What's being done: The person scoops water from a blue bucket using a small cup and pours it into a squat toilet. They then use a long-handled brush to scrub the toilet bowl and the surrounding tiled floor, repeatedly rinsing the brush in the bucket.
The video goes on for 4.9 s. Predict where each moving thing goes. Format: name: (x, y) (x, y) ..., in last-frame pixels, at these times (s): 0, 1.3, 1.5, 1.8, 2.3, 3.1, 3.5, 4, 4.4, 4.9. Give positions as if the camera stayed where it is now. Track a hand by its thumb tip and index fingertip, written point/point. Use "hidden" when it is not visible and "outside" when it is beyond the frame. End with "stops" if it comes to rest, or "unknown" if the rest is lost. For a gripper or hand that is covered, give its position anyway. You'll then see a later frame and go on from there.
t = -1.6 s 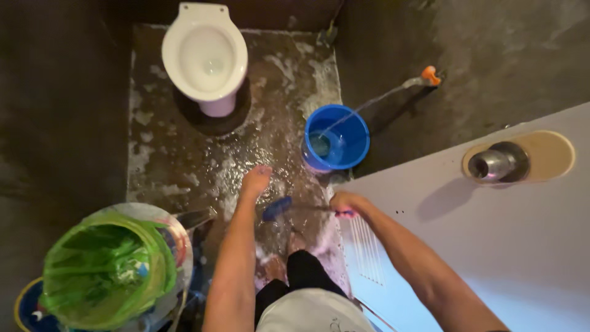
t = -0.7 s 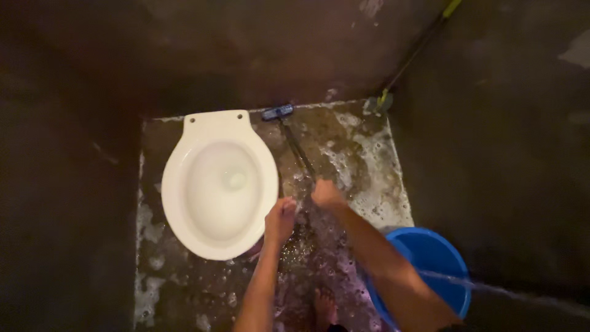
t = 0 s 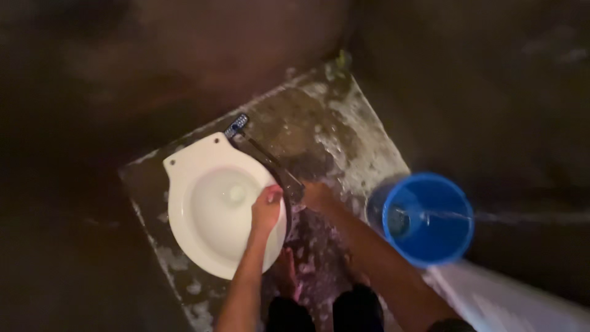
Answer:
long-handled blue scrub brush: (266, 158) (363, 222) (328, 205) (326, 246) outside (338, 168) (351, 133) (352, 154) (348, 210) (372, 263)
left hand: (280, 192)/(279, 189) (354, 254)/(354, 249) (335, 244)/(334, 239) (328, 283)/(324, 278) outside (337, 212)/(327, 222) (350, 169)/(343, 174) (352, 191)/(347, 193) (367, 244)/(368, 250) (361, 254)/(367, 250)
right hand: (309, 194)/(309, 183) (356, 267)/(361, 260) (313, 265)/(316, 261) (319, 303)/(329, 293) outside (421, 282)/(414, 266) (429, 272)/(421, 260) (418, 200)/(407, 195) (389, 282)/(377, 239) (395, 301)/(383, 280)

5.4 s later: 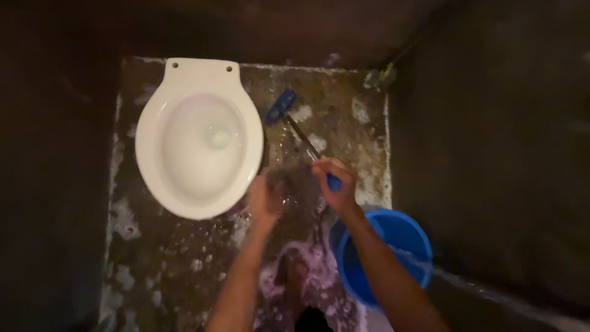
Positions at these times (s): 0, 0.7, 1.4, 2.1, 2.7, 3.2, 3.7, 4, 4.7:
long-handled blue scrub brush: (306, 141) (298, 198) (292, 248) (333, 248) outside outside outside outside outside
left hand: (282, 188)/(270, 173) (250, 219)/(227, 180) (251, 225)/(230, 178) (273, 244)/(259, 207) outside outside outside outside outside
right hand: (320, 170)/(321, 171) (295, 227)/(302, 241) (302, 268)/(307, 284) (347, 279)/(345, 284) outside outside outside outside outside

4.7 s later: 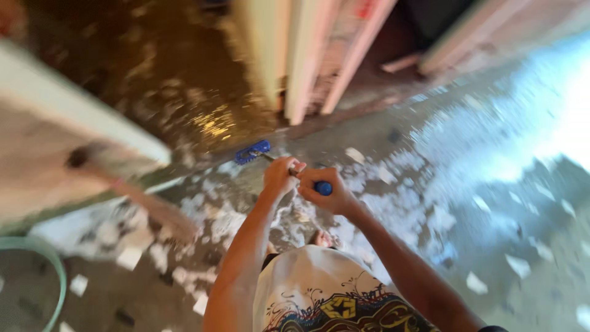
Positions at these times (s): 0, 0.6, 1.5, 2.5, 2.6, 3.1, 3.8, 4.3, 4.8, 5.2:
long-handled blue scrub brush: (277, 163) (409, 181) (131, 7) outside outside outside outside outside outside outside
left hand: (304, 166)/(298, 167) (406, 195)/(405, 187) (174, 47)/(174, 49) outside outside outside outside outside outside outside
right hand: (302, 189)/(312, 192) (423, 188)/(428, 197) (171, 49)/(170, 41) outside outside outside outside outside outside outside

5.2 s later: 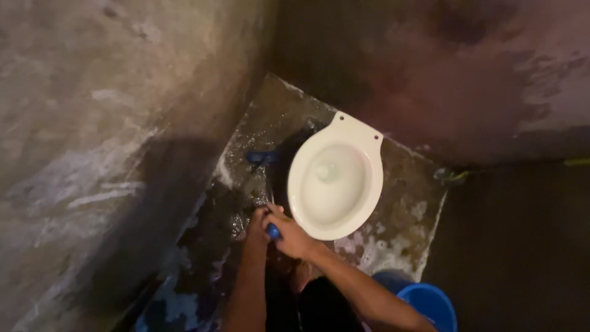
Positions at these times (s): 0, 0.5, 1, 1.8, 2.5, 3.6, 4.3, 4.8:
long-handled blue scrub brush: (268, 191) (295, 130) (250, 200) (266, 247) (240, 266) outside outside outside
left hand: (264, 205)/(274, 204) (283, 168)/(285, 162) (232, 226)/(234, 225) (270, 297)/(267, 286) outside/(240, 322) outside outside outside
right hand: (278, 239)/(266, 227) (287, 168)/(293, 163) (251, 251)/(254, 248) (276, 286)/(276, 277) (248, 316)/(256, 305) outside outside outside

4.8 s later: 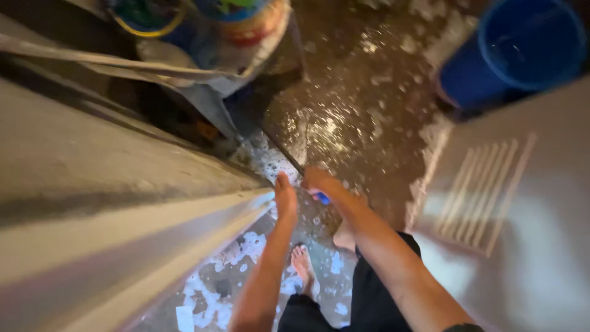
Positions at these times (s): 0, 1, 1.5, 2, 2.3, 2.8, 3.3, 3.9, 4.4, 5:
long-handled blue scrub brush: (282, 150) (358, 211) (353, 325) (383, 287) (425, 207) (423, 187) (392, 281) outside (367, 217) (428, 101)
left hand: (283, 173)/(282, 172) (326, 233)/(327, 232) outside/(364, 309) (395, 284)/(393, 286) (422, 229)/(418, 237) (392, 200)/(386, 198) (376, 287)/(372, 276) (363, 314)/(360, 304) (367, 204)/(361, 204) (425, 108)/(426, 121)
right hand: (306, 183)/(308, 177) (354, 271)/(357, 274) outside outside (424, 254)/(415, 260) (413, 224)/(408, 222) (383, 314)/(384, 302) outside (371, 242)/(364, 239) (444, 134)/(439, 107)

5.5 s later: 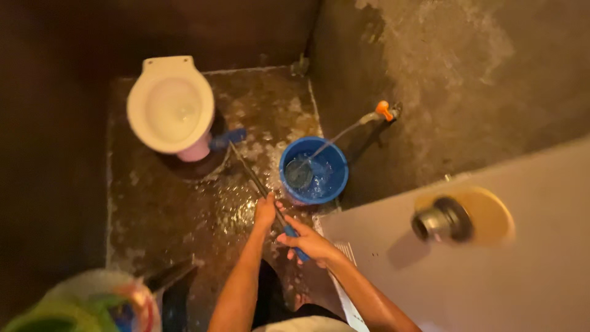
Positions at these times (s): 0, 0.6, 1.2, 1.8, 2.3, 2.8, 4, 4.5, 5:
long-handled blue scrub brush: (259, 186) (281, 87) (298, 119) (263, 172) (271, 155) (247, 127) (267, 155) (220, 75) (231, 85)
left hand: (271, 192)/(276, 198) (256, 96)/(260, 101) (271, 119)/(273, 125) (249, 149)/(252, 155) (242, 165)/(246, 168) (223, 157)/(226, 157) (244, 165)/(248, 167) (227, 111)/(228, 110) (223, 108)/(226, 111)
right hand: (283, 238)/(286, 214) (286, 105)/(285, 107) (299, 148)/(299, 146) (241, 201)/(238, 205) (276, 185)/(273, 189) (255, 148)/(255, 157) (270, 172)/(267, 179) (242, 93)/(244, 100) (257, 102)/(259, 105)

